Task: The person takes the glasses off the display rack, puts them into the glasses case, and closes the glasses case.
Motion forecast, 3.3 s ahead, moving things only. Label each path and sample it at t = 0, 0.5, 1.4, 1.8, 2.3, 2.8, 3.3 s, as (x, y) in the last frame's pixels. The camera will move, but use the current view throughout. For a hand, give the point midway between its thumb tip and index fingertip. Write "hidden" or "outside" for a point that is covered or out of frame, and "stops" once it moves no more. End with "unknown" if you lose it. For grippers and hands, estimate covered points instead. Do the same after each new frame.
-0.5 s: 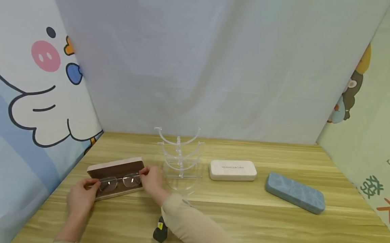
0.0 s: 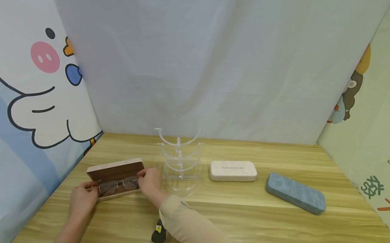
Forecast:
right hand: (141, 174) (144, 167) (140, 165) (141, 167) (141, 170) (143, 177) (144, 184)

